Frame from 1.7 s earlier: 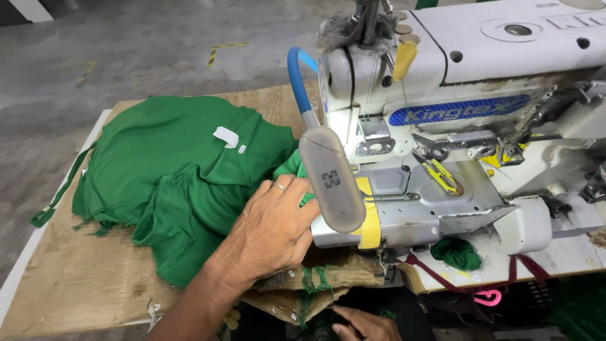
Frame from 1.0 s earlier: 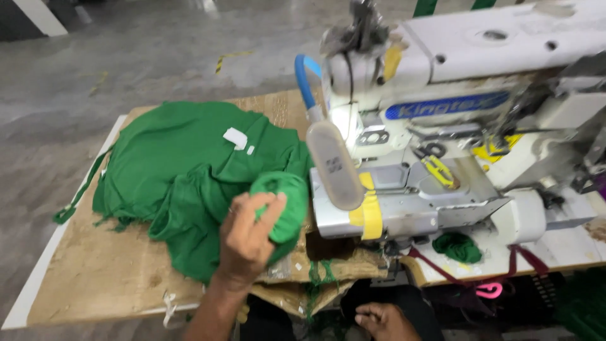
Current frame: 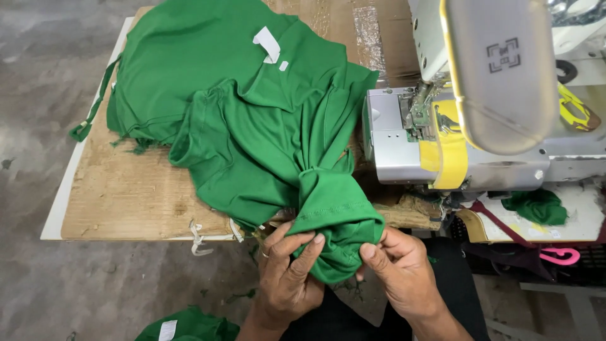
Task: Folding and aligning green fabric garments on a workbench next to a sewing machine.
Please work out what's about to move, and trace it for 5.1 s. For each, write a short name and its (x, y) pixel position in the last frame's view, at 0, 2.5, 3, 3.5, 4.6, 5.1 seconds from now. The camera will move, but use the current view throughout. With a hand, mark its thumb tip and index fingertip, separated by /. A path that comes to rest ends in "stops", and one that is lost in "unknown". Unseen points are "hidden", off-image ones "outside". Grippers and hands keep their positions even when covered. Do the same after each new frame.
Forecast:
green T-shirt: (275, 152) (266, 198) (255, 182) (246, 168) (256, 161) (253, 163)
left hand: (323, 260)/(319, 238) (291, 128)/(280, 90) unknown

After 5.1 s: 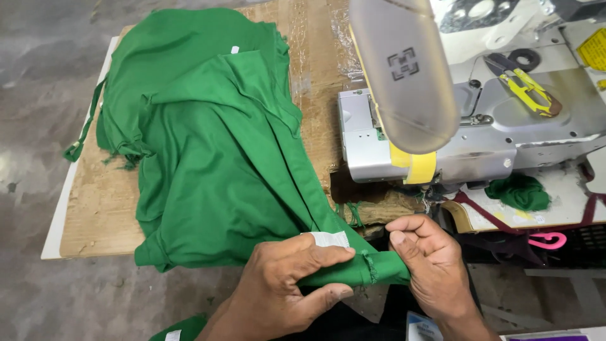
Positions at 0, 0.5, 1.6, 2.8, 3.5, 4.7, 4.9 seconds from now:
green T-shirt: (232, 175) (222, 175) (226, 179) (233, 153) (229, 148) (268, 177) (270, 177)
left hand: (349, 287)/(349, 255) (346, 270)/(345, 273) (322, 294)/(333, 256) (361, 92)/(348, 101) (353, 77)/(348, 81) (326, 223)/(304, 228) (305, 233)/(296, 240)
right hand: (394, 235)/(388, 231) (375, 252)/(377, 253) (364, 284)/(356, 263) (397, 194)/(394, 198) (411, 194)/(395, 184) (369, 274)/(368, 260) (375, 277)/(374, 259)

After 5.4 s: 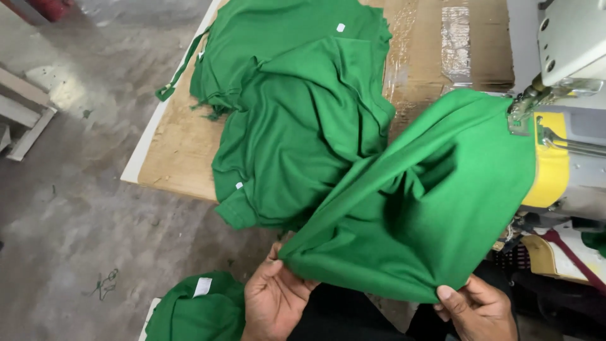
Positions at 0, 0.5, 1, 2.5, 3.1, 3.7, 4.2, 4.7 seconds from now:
green T-shirt: (341, 166) (337, 179) (336, 176) (341, 163) (333, 162) (329, 164) (340, 163) (346, 162)
left hand: (280, 260)/(281, 245) (332, 281)/(340, 290) (370, 313)/(366, 294) (247, 197)/(233, 194) (279, 233)/(280, 218) (271, 247)/(278, 234) (350, 279)/(330, 282) (366, 268)/(343, 246)
right hand: (442, 290)/(438, 283) (472, 248)/(455, 240) (457, 237)/(456, 231) (462, 218)/(466, 211) (468, 215)/(467, 208) (474, 217)/(462, 196) (484, 223)/(464, 214) (453, 226)/(460, 210)

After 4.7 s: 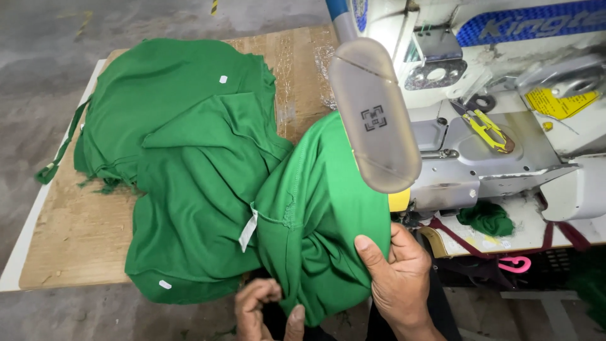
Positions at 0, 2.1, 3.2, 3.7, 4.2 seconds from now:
green T-shirt: (256, 204) (265, 211) (253, 197) (238, 193) (232, 196)
left hand: (299, 303)/(273, 287) (271, 301)/(281, 289) (362, 222)/(359, 205) (349, 167)/(356, 150) (349, 167)/(357, 149)
right hand: (360, 241)/(365, 223) (367, 227)/(370, 220) (377, 229)/(368, 225) (375, 218)/(365, 230) (372, 219)/(364, 224)

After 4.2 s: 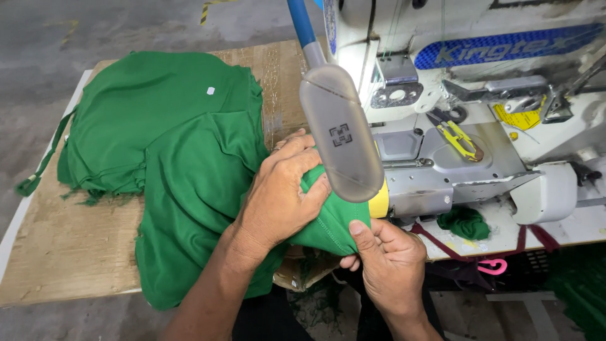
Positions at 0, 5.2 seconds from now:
green T-shirt: (218, 204) outside
left hand: (330, 174)/(338, 157) outside

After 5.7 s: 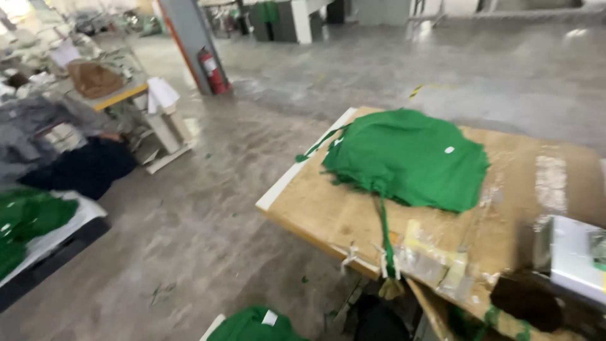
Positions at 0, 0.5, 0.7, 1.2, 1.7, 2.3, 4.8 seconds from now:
green T-shirt: (404, 307) (329, 312) (222, 306) outside (331, 304) (331, 304) hidden
left hand: outside/(333, 316) (180, 289)/(169, 272) outside outside outside/(513, 333) (531, 340)/(553, 316) unknown

